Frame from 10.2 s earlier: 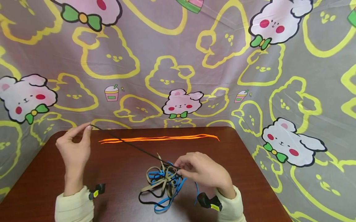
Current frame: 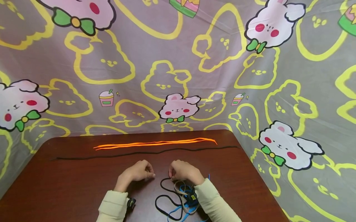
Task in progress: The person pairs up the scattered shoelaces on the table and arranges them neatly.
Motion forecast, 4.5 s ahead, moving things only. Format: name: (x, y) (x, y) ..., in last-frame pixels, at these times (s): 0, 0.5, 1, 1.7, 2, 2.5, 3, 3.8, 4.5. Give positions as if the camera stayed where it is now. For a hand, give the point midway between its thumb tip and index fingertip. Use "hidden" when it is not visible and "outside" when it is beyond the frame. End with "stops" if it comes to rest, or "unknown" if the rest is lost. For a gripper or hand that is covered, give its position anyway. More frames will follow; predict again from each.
black shoelace: (165, 197) (164, 196) (169, 185) (168, 185) (168, 185) (170, 180) (174, 171) (178, 166) (173, 156)
left hand: (152, 177) (153, 173) (161, 170) (159, 155) (155, 151) (154, 147) (149, 148) (133, 142) (116, 139)
right hand: (172, 180) (159, 177) (157, 165) (162, 154) (156, 161) (162, 155) (167, 152) (172, 152) (176, 160)

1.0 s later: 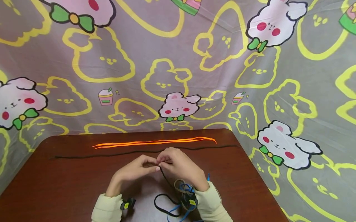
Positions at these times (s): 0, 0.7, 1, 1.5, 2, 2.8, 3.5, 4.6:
black shoelace: (169, 184) (168, 184) (168, 185) (171, 179) (174, 170) (179, 165) (173, 155) (161, 164)
left hand: (161, 170) (159, 155) (156, 150) (154, 146) (149, 148) (133, 141) (116, 139) (56, 154)
right hand: (157, 165) (162, 153) (156, 161) (162, 155) (167, 151) (172, 152) (176, 160) (196, 170)

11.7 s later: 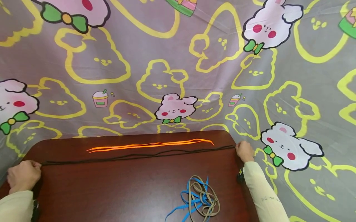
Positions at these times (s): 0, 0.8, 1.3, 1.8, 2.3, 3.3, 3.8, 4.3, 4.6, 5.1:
blue shoelace: hidden hidden hidden (192, 201) (186, 199) (165, 200) (156, 200) (164, 195) (169, 189) (180, 172)
left hand: (34, 169) (35, 168) (45, 157) (110, 161) (144, 172) (162, 183) (159, 177) (153, 170) (149, 166) (135, 158)
right hand: (239, 149) (237, 149) (232, 147) (203, 178) (189, 188) (162, 181) (166, 177) (174, 177) (176, 176) (179, 174)

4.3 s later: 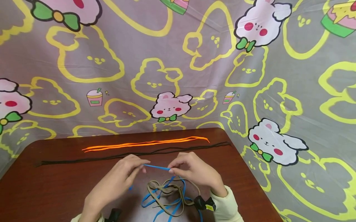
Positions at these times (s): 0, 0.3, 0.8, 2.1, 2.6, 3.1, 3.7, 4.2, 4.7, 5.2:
blue shoelace: (159, 191) (163, 185) (174, 168) (157, 161) (150, 156) (149, 151) (146, 149) (140, 153) (138, 157) (140, 160)
left hand: (148, 166) (143, 163) (130, 155) (99, 146) (85, 143) (76, 143) (65, 144) (55, 152) (49, 160) (52, 165)
right hand: (168, 173) (170, 172) (173, 170) (184, 169) (192, 163) (200, 157) (206, 153) (210, 154) (213, 157) (216, 159)

